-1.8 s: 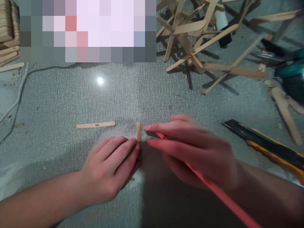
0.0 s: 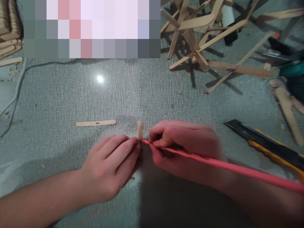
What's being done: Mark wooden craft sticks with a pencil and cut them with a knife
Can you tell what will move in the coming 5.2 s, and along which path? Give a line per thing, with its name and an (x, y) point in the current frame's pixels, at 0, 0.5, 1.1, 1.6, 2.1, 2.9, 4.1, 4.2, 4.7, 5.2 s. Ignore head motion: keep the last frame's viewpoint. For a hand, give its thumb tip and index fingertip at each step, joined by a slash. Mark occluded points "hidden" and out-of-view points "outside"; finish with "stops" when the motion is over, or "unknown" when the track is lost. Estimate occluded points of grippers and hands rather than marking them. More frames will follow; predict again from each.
pink pencil: (216, 163) (217, 164) (217, 159) (215, 165) (218, 167) (220, 169) (221, 169) (220, 169) (221, 168) (221, 162)
left hand: (136, 159)/(140, 149) (137, 158)/(140, 148) (136, 158)/(140, 150) (137, 162)/(140, 153) (137, 164)/(140, 154) stops
right hand: (153, 143)/(166, 154) (155, 143)/(166, 155) (155, 142)/(164, 153) (151, 140)/(153, 148) (151, 140)/(155, 150) (150, 141)/(155, 152) (150, 142)/(154, 151) (150, 142)/(154, 151) (151, 142)/(155, 151) (156, 144)/(164, 154)

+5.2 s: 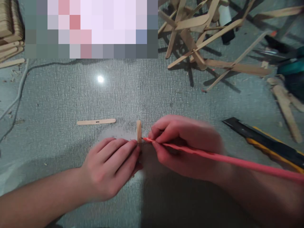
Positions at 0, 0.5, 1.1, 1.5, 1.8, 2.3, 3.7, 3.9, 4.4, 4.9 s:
pink pencil: (216, 157) (215, 165) (216, 164) (215, 164) (215, 164) (215, 162) (179, 175) (179, 173) stops
left hand: (138, 163)/(139, 151) (138, 163)/(139, 151) (137, 162)/(139, 151) (137, 162)/(139, 152) (138, 162)/(140, 151) (137, 161)/(140, 151) (136, 159)/(140, 152) (132, 163)/(139, 156) (130, 155)/(136, 150) (129, 155)/(137, 145)
right hand: (154, 142)/(162, 151) (155, 147)/(163, 156) (154, 145)/(161, 154) (154, 145)/(163, 155) (154, 145)/(163, 155) (156, 145)/(161, 154) (151, 138)/(139, 138) (150, 138)/(137, 138) (151, 138)/(139, 137) (150, 139)/(140, 139)

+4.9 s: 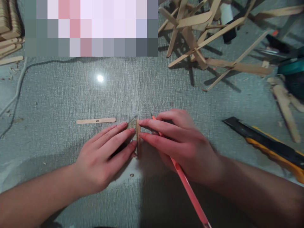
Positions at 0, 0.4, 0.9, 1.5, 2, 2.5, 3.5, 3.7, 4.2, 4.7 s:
pink pencil: (180, 171) (180, 171) (180, 170) (181, 172) (197, 176) (214, 169) (215, 170) (214, 169) stops
right hand: (150, 139)/(140, 138) (150, 139)/(141, 137) (150, 139)/(141, 138) (151, 139)/(140, 139) (160, 141)/(147, 145) (153, 145)/(164, 156) stops

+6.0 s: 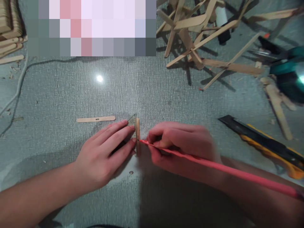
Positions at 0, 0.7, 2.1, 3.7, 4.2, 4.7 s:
pink pencil: (216, 166) (230, 149) (163, 176) (158, 150) hidden hidden
wooden craft stick: (138, 137) (136, 138) (127, 149) (128, 135) hidden hidden
clear triangular ruler: (132, 134) (129, 135) (119, 166) (116, 171) (114, 166) (120, 174)
left hand: (128, 152)/(136, 141) (129, 151)/(134, 144) (115, 176)/(117, 165) (103, 191)/(114, 177) (115, 183)/(115, 170) (112, 188)/(124, 174)
right hand: (152, 143)/(166, 155) (152, 136)/(168, 147) (143, 148)/(129, 144) (137, 136)/(131, 126) unknown

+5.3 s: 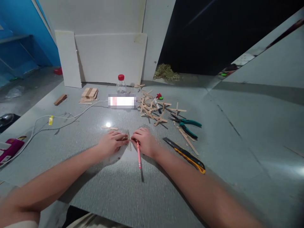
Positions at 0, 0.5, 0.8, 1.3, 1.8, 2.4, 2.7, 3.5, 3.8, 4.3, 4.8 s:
pink pencil: (139, 154) (139, 156) (139, 156) (140, 156) (140, 154) (154, 139) (154, 140) (153, 135) (153, 139) (154, 139) (157, 136)
wooden craft stick: (130, 139) (131, 138) (131, 138) (131, 138) (131, 137) (131, 135) stops
left hand: (123, 145)/(129, 142) (125, 142)/(130, 141) (126, 141)/(129, 140) (126, 140)/(129, 140) (126, 140)/(129, 140) (127, 142)/(130, 140) (126, 142)/(130, 139) (127, 140)/(131, 136) (128, 141)/(132, 136) (127, 142)/(133, 139) (127, 144)/(130, 139)
right hand: (129, 141)/(130, 137) (133, 138)/(134, 141) (133, 138)/(134, 142) (134, 137)/(134, 142) (134, 136)/(133, 139) (139, 132)/(135, 139) (139, 133)/(135, 139) (143, 129)/(138, 137) (138, 136)/(137, 136) stops

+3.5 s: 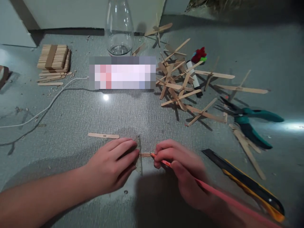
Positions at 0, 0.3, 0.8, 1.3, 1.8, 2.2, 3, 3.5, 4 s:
pink pencil: (207, 187) (203, 189) (205, 189) (212, 184) (210, 183) (207, 182) (206, 184) (204, 180) (205, 180)
clear triangular ruler: (138, 155) (139, 154) (140, 156) (138, 161) (141, 162) stops
left hand: (133, 164)/(141, 153) (135, 164)/(142, 153) (134, 166)/(143, 158) (134, 168)/(139, 159) (134, 179)/(139, 171) (130, 180)/(137, 174) (134, 174)/(141, 168) stops
right hand: (174, 160)/(157, 168) (156, 160)/(155, 166) stops

